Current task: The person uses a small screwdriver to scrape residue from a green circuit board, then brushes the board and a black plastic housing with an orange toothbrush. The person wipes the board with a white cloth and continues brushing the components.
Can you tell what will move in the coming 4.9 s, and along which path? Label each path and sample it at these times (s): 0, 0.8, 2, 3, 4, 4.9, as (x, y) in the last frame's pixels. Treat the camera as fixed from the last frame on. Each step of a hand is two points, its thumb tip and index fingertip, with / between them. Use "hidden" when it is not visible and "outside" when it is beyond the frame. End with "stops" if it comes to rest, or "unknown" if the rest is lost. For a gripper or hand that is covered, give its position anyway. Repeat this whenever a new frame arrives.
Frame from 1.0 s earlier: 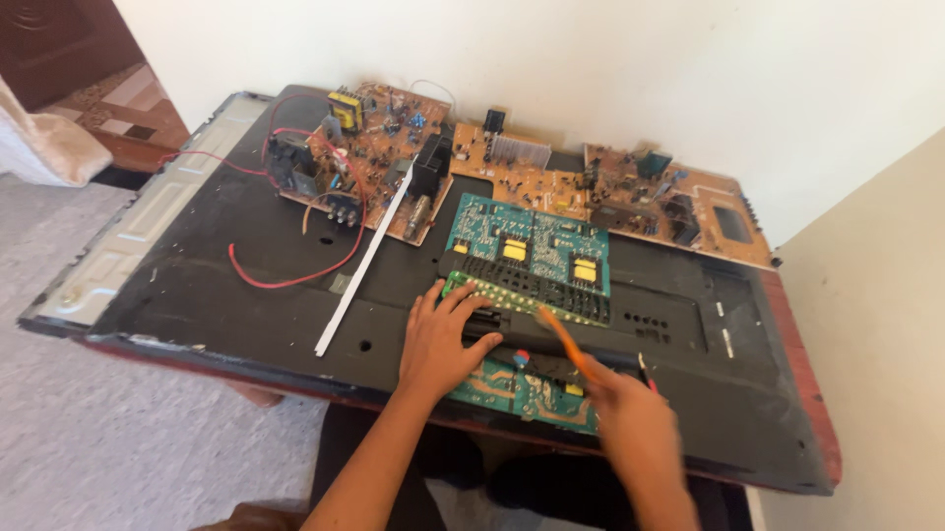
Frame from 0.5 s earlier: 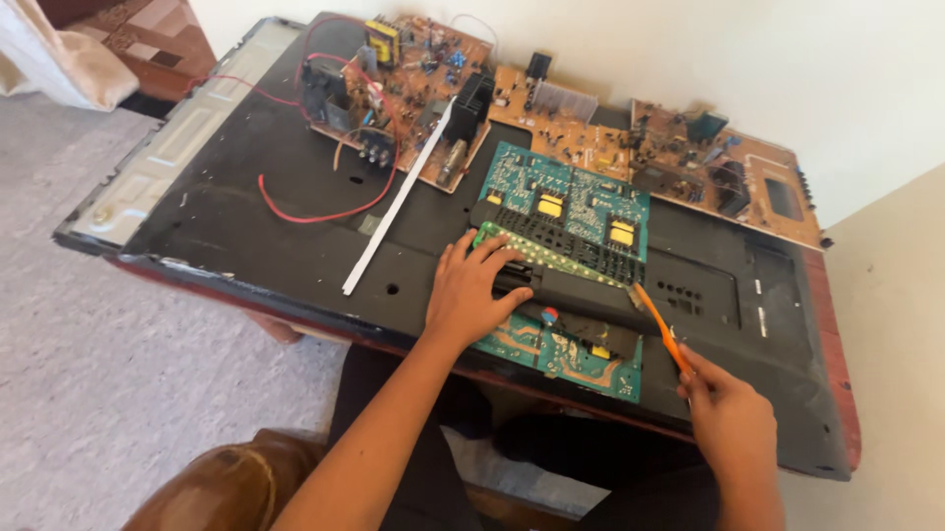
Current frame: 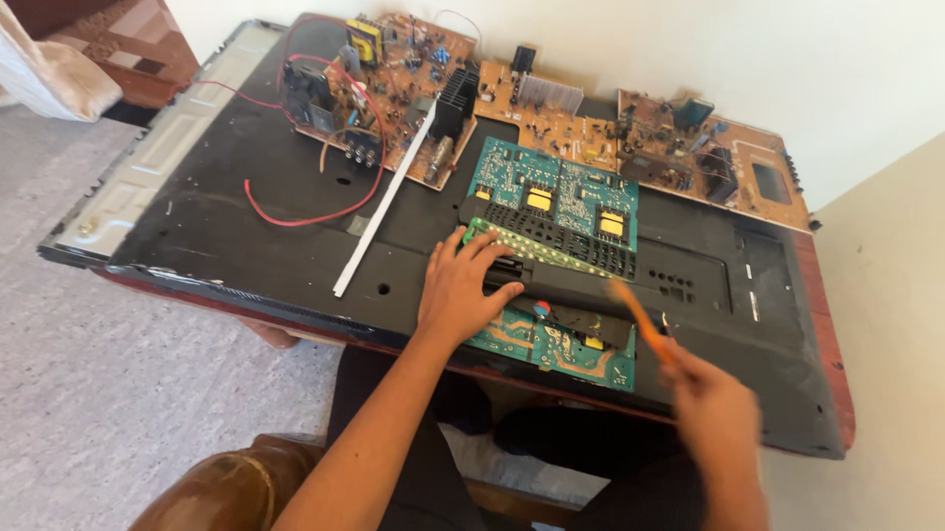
orange toothbrush: (647, 326) (678, 338) (628, 313) (587, 323) (641, 324) (592, 325)
right hand: (666, 365)/(666, 335) (691, 381)/(695, 355) (651, 359)/(652, 341) (625, 367)/(621, 336) (657, 367)/(658, 336) (636, 368)/(633, 344)

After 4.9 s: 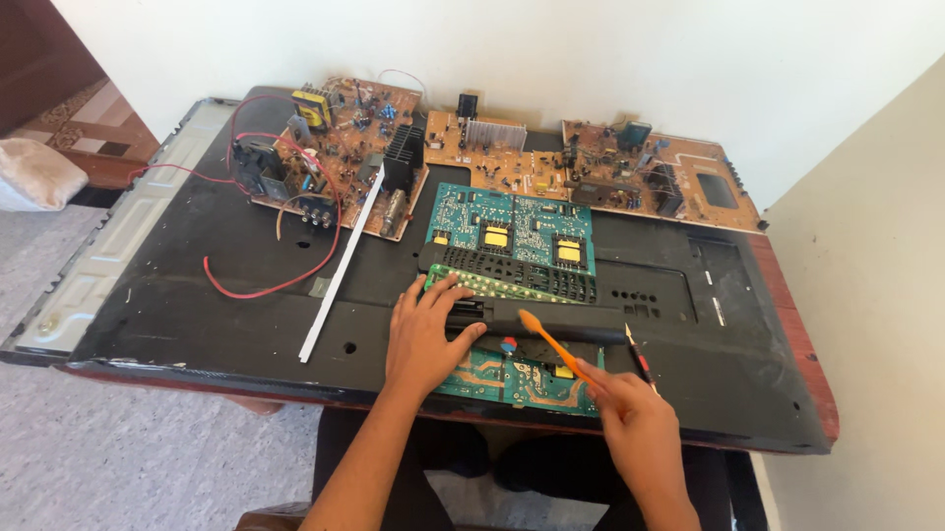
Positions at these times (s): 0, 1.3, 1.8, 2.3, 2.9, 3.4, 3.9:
orange toothbrush: (561, 351) (530, 327) (535, 331) (592, 325) (610, 330) (652, 343) (619, 350)
right hand: (609, 389)/(603, 365) (565, 361)/(555, 336) (569, 368)/(559, 343) (615, 366)/(609, 339) (630, 365)/(626, 341) (663, 384)/(659, 357) (641, 392)/(634, 358)

